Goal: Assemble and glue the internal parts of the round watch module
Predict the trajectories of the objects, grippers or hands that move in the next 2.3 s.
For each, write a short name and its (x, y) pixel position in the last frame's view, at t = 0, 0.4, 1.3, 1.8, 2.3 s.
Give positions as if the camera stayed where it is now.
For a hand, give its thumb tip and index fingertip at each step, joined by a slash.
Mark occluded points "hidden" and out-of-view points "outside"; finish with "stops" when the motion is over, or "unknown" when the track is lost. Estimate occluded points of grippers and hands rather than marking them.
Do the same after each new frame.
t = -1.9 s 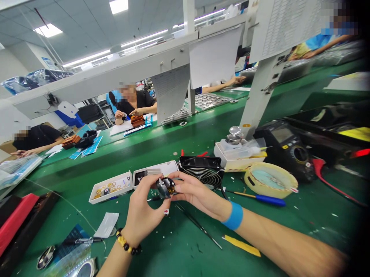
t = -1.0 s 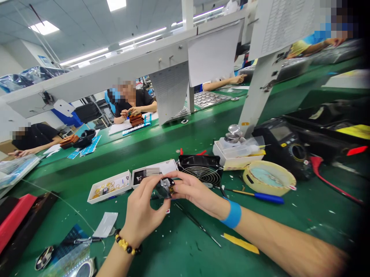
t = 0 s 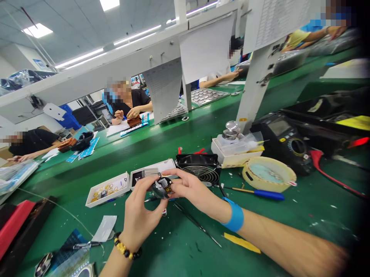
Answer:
right hand: (170, 187)/(161, 174) (170, 186)/(162, 173) (167, 181)/(164, 173) stops

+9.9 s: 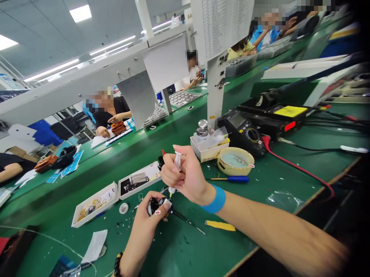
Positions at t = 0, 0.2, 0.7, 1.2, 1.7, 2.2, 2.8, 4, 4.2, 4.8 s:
white glue syringe: (175, 174) (174, 175) (175, 177) (176, 177) (177, 178) (176, 179) stops
right hand: (173, 148)/(179, 172) (173, 150)/(180, 173) (172, 152)/(179, 175) (173, 153)/(181, 176) (173, 153)/(181, 176) (173, 153)/(182, 175) (172, 155)/(182, 177) stops

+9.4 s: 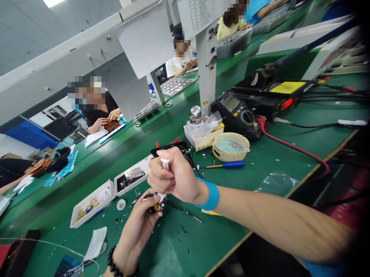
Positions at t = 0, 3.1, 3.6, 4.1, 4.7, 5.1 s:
round black watch module: (154, 204) hidden hidden (138, 192) (140, 193) (143, 192)
white glue syringe: (164, 181) outside outside stops
right hand: (158, 153)/(171, 175) outside outside unknown

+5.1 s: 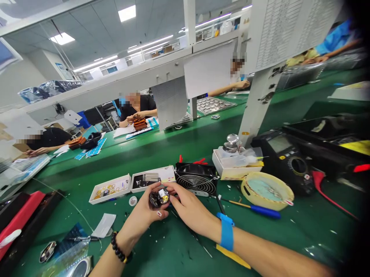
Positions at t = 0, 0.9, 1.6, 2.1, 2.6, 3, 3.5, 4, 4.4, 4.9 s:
round black watch module: (159, 198) (159, 196) (162, 193) (161, 192) (162, 188) (163, 187) (162, 189) (161, 189) (160, 189) (159, 190)
left hand: (169, 212)/(162, 184) (168, 202)/(162, 188) (156, 199)/(164, 184) (152, 190)/(162, 183) (155, 188)/(160, 179) (161, 194)/(159, 179) (167, 200)/(158, 181) stops
right hand: (173, 196)/(161, 185) (168, 203)/(160, 184) (168, 201)/(160, 183) (169, 200)/(161, 181) (169, 196)/(162, 179) (169, 197)/(163, 178) (167, 194)/(162, 177) (169, 197)/(160, 176) (167, 197)/(161, 180) (165, 195)/(158, 179)

